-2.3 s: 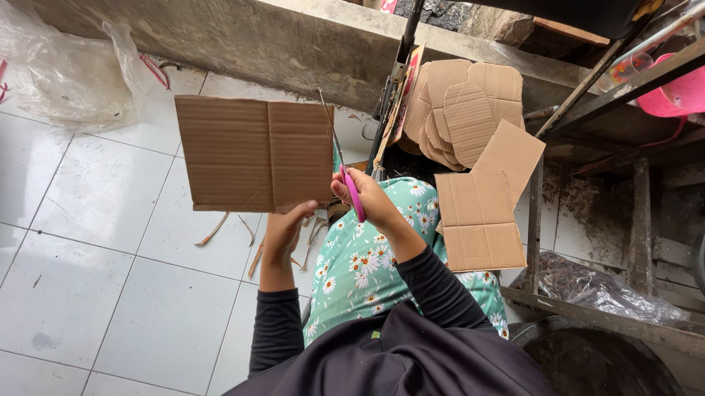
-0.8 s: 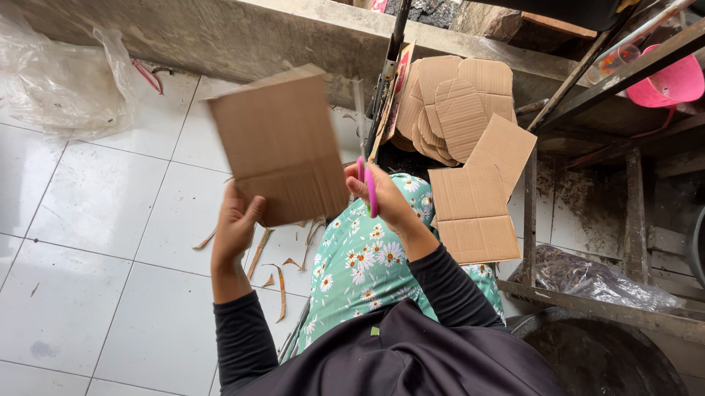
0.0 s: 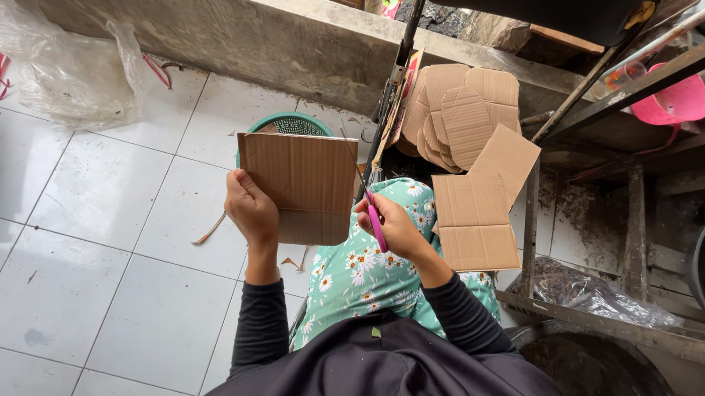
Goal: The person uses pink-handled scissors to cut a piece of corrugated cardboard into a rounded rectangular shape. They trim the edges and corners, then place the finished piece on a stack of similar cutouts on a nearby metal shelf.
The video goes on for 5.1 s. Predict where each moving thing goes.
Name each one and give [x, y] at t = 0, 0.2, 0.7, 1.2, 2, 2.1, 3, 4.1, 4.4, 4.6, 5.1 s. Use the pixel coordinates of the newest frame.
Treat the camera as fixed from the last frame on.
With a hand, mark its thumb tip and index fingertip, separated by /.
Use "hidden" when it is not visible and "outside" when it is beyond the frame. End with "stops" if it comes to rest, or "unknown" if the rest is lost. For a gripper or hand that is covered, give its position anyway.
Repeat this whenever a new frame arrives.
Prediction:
pink-handled scissors: [369, 198] [367, 199] [369, 201] [360, 201] [396, 156] [393, 158] [388, 193] [382, 196] [365, 192] [353, 188] [345, 199]
brown corrugated cardboard piece: [298, 188] [293, 188] [295, 184] [278, 178] [314, 134] [308, 139] [301, 149] [289, 138] [283, 131] [269, 141] [254, 151]
left hand: [239, 171]/[252, 179] [232, 170]/[247, 182] [234, 164]/[245, 173] [231, 136]/[232, 147] [274, 198]/[222, 197] [324, 206]/[294, 189] [330, 201]/[327, 184] [298, 202]/[299, 182] [267, 177]/[264, 155] [227, 160]/[241, 152] [210, 170]/[220, 168]
right hand: [355, 217]/[357, 213] [354, 225]/[360, 216] [362, 218]/[365, 223] [353, 225]/[359, 224] [363, 166]/[374, 164] [361, 172]/[373, 167] [374, 212]/[373, 207] [371, 209]/[373, 216] [354, 204]/[361, 215] [344, 208]/[352, 217] [342, 219]/[343, 214]

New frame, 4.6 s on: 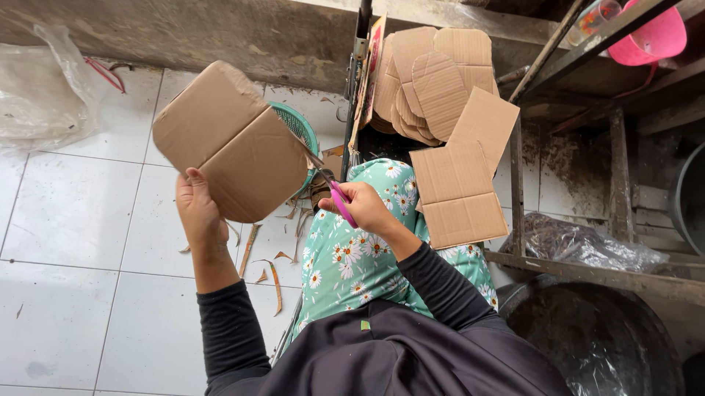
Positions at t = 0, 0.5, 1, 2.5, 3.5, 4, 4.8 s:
pink-handled scissors: [329, 179] [323, 192] [324, 202] [325, 189] [327, 189] [334, 184] [337, 187]
brown corrugated cardboard piece: [231, 142] [219, 154] [230, 153] [238, 160] [252, 185] [253, 196] [234, 207]
left hand: [188, 168]/[203, 157] [173, 181]/[185, 177] [198, 185]/[209, 180] [191, 175]/[192, 170] [206, 187]/[201, 187] [205, 185]/[195, 183] [200, 167]/[195, 165]
right hand: [322, 202]/[332, 209] [322, 213]/[323, 208] [312, 228]/[321, 216] [313, 206]/[323, 211] [313, 210]/[312, 203] [323, 208]/[329, 209] [325, 205]/[331, 205]

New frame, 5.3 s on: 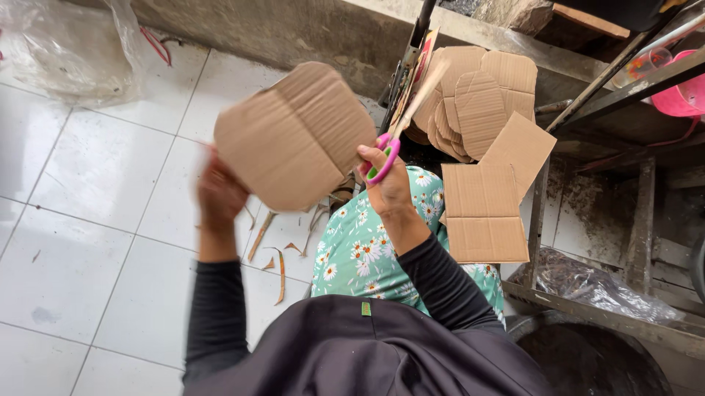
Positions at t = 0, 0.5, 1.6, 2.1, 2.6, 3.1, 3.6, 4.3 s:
pink-handled scissors: [395, 134] [377, 181] [372, 189] [386, 193] [381, 194] [384, 200] [392, 207] [397, 203]
brown corrugated cardboard piece: [295, 136] [278, 128] [280, 125] [291, 125] [280, 131] [300, 142] [322, 151] [327, 162]
left hand: [245, 154]/[240, 130] [312, 167]/[311, 157] [251, 164]/[257, 155] [267, 157]/[264, 151] [246, 161]/[250, 156] [265, 161]/[261, 150] [289, 165]/[279, 149] [302, 176]/[287, 159]
right hand: [363, 150]/[375, 145] [363, 194]/[350, 186] [358, 208]/[365, 209] [372, 202]/[376, 210] [367, 221]/[371, 202] [375, 222]/[380, 219] [378, 218]/[374, 212] [382, 202]/[386, 212]

